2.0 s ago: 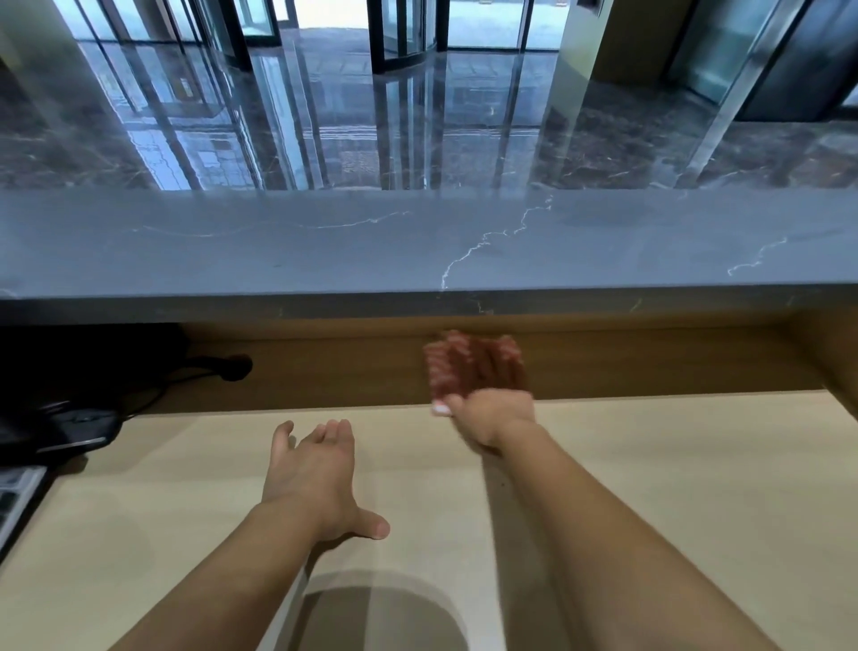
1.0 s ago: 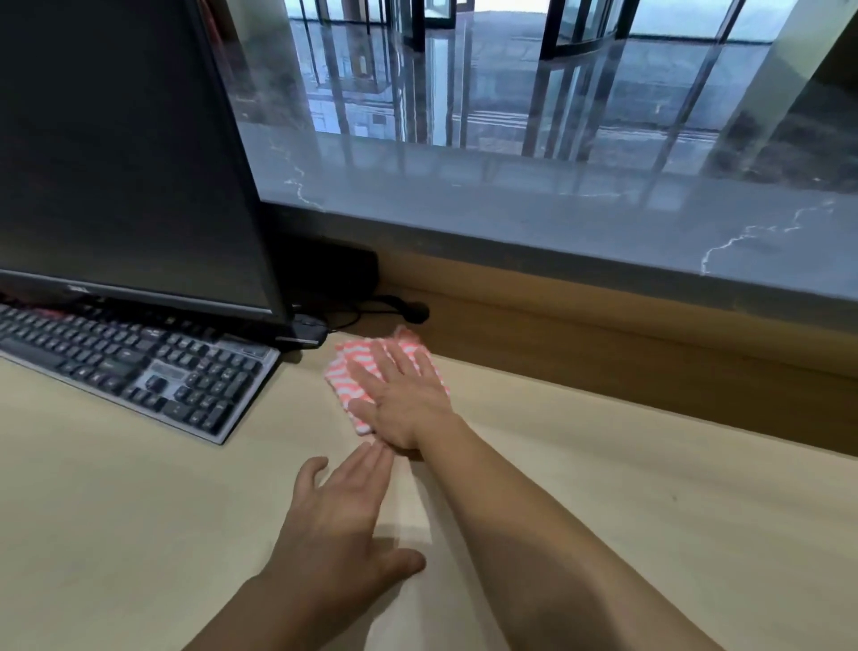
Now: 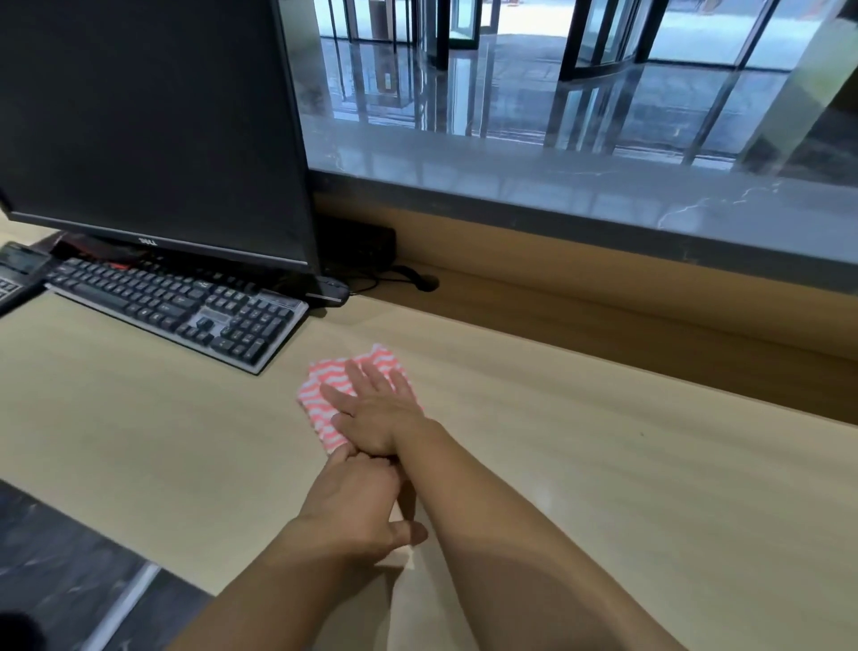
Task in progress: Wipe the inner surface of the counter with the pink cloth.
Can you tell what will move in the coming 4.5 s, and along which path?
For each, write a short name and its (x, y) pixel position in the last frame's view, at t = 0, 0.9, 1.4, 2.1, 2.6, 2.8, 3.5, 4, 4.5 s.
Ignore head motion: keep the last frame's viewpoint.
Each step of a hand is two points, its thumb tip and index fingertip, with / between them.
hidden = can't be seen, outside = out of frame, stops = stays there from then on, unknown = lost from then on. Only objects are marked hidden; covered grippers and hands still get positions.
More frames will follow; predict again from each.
pink and white striped cloth: (355, 393) (393, 409) (486, 428) (318, 500) (546, 531) (507, 546) (535, 625) (413, 593) outside
left hand: (434, 515)/(420, 478) (358, 570)/(366, 503) (319, 644)/(321, 605) outside/(256, 623) outside/(313, 583) outside/(287, 575) outside/(353, 578) outside/(330, 611) outside/(465, 640)
right hand: (339, 411)/(326, 380) (360, 423)/(370, 380) (453, 440)/(465, 399) (275, 534)/(290, 473) (504, 544)/(528, 488) (456, 554)/(492, 498) (494, 645)/(514, 568) (356, 615)/(390, 538) outside/(611, 599)

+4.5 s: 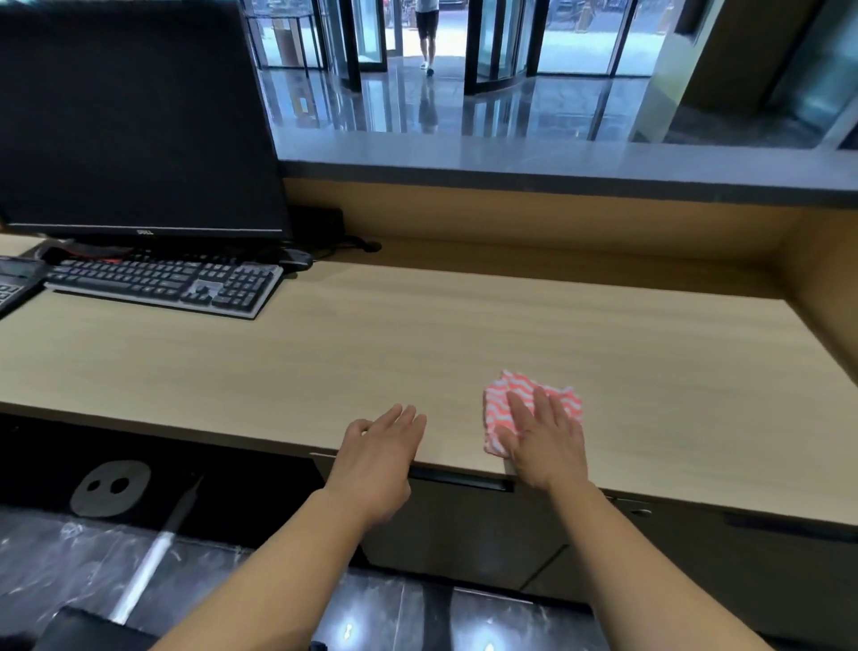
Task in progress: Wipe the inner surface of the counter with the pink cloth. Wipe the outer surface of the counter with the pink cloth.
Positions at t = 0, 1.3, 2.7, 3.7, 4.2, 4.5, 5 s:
pink and white striped cloth: (530, 409) (586, 246) (381, 148) (476, 145) (352, 138) (418, 140) (481, 141)
left hand: (393, 455)/(425, 396) (479, 283)/(504, 243) (335, 180)/(345, 143) (364, 164)/(377, 146) (359, 161)/(377, 157) (359, 161)/(376, 157) (358, 166)/(377, 146)
right hand: (505, 422)/(512, 387) (634, 297)/(606, 243) (359, 158)/(358, 131) (459, 148)/(457, 134) (344, 148)/(335, 146) (407, 142)/(402, 134) (468, 141)/(464, 130)

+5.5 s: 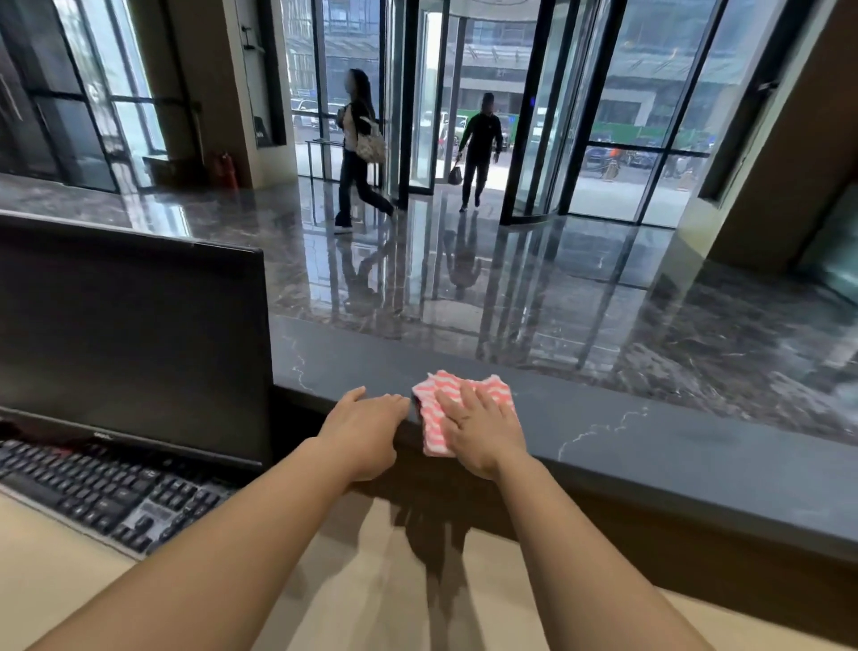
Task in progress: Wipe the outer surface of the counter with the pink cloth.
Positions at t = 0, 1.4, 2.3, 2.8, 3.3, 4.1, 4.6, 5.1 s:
pink and white striped cloth: (461, 407) (418, 406) (500, 426) (411, 402) (588, 446) outside (676, 471) (647, 454)
left hand: (386, 431)/(412, 406) (409, 475)/(433, 444) (481, 492)/(507, 468) (395, 462)/(413, 436) (593, 527)/(609, 499) outside (678, 548)/(688, 510) (599, 491)/(588, 457)
right hand: (444, 414)/(440, 385) (412, 430)/(402, 396) (475, 447)/(472, 417) (406, 423)/(400, 391) (583, 475)/(572, 436) outside (651, 492)/(636, 467) (645, 454)/(621, 426)

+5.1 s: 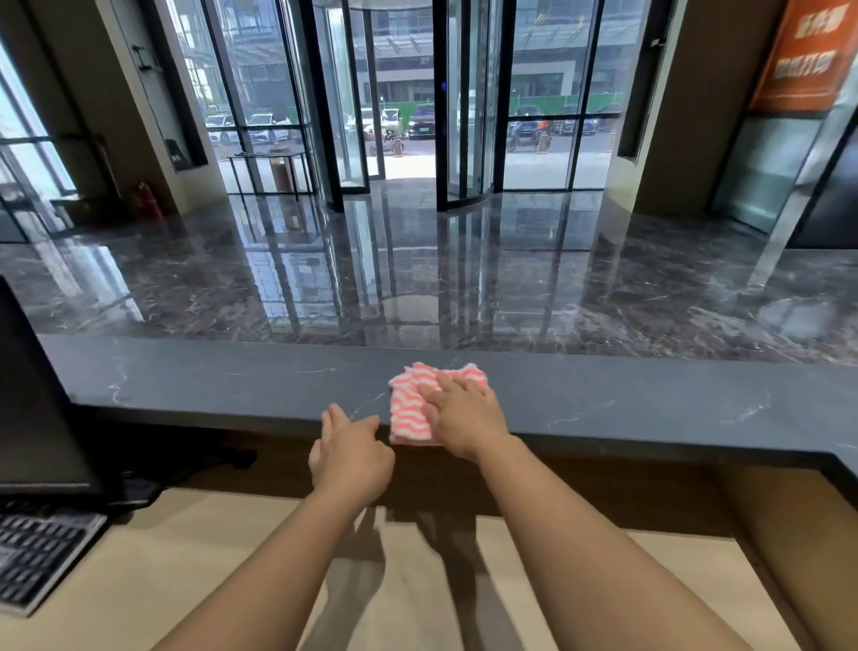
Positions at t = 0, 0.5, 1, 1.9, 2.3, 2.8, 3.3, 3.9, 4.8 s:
pink and white striped cloth: (433, 399) (537, 380) (364, 364) (420, 367) (507, 380) (701, 401) (733, 399) (568, 361) (674, 406)
left hand: (374, 440)/(377, 412) (368, 429)/(393, 394) (357, 445)/(395, 393) (402, 427)/(398, 403) (436, 409)/(402, 443) (581, 420)/(565, 425) (589, 414)/(580, 410) (587, 419)/(585, 399) (585, 420)/(583, 390)
right hand: (423, 399)/(415, 379) (521, 379)/(519, 363) (346, 373)/(351, 356) (401, 377)/(405, 351) (490, 388)/(490, 362) (677, 413)/(682, 379) (717, 403)/(714, 376) (559, 371)/(551, 347) (644, 410)/(668, 380)

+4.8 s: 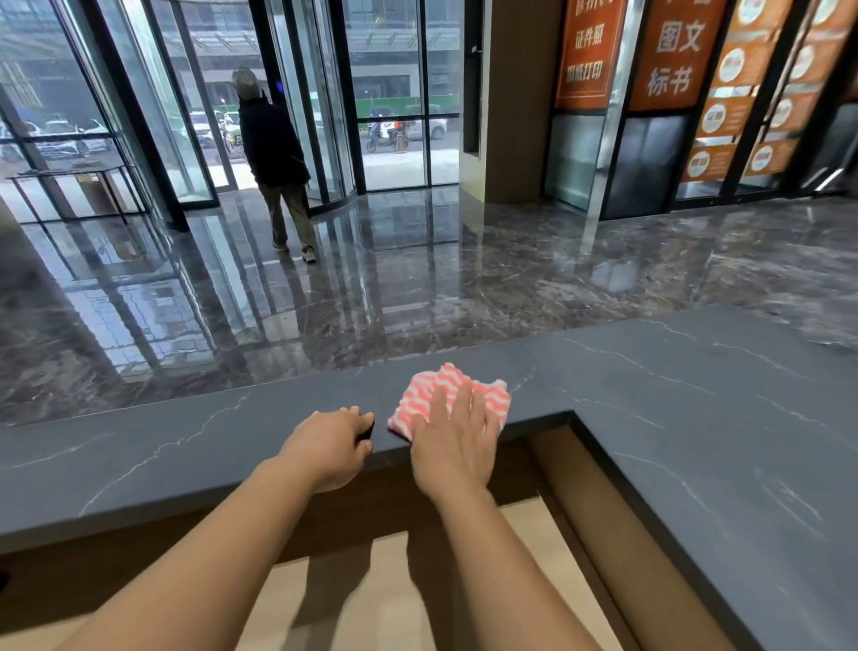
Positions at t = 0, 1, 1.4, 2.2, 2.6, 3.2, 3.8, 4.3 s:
pink and white striped cloth: (448, 400) (443, 418) (448, 418) (446, 404) (620, 373) (598, 377) (651, 378) (563, 343)
left hand: (369, 436)/(373, 402) (318, 444)/(363, 411) (307, 444)/(343, 405) (345, 444)/(391, 391) (494, 429)/(526, 377) (574, 436)/(595, 388) (622, 431)/(605, 403) (631, 402)/(604, 394)
right hand: (420, 411)/(443, 375) (416, 428)/(471, 410) (415, 437)/(474, 408) (415, 409)/(457, 379) (600, 377)/(625, 359) (584, 393)/(571, 359) (631, 395)/(616, 362) (558, 354)/(538, 333)

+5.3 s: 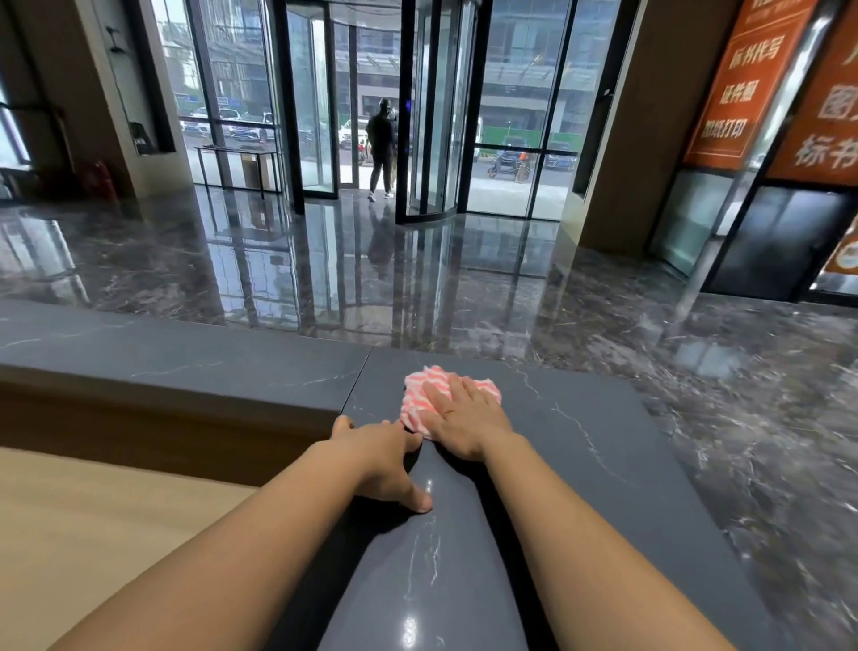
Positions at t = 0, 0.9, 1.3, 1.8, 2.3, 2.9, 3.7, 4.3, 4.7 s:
pink and white striped cloth: (446, 399) (508, 430) (582, 437) (569, 469) (622, 503) (489, 541) (682, 565) (523, 636) outside
left hand: (435, 501)/(422, 435) (438, 504)/(419, 441) (436, 500)/(418, 429) (438, 493)/(422, 460) (448, 553)/(435, 496) outside/(416, 565) outside/(380, 561) outside/(402, 621) outside
right hand: (425, 410)/(429, 380) (483, 438)/(489, 404) (554, 444)/(561, 411) (541, 477)/(547, 438) (590, 515)/(597, 467) (453, 561)/(465, 499) (641, 570)/(653, 519) outside/(497, 575) outside/(718, 616)

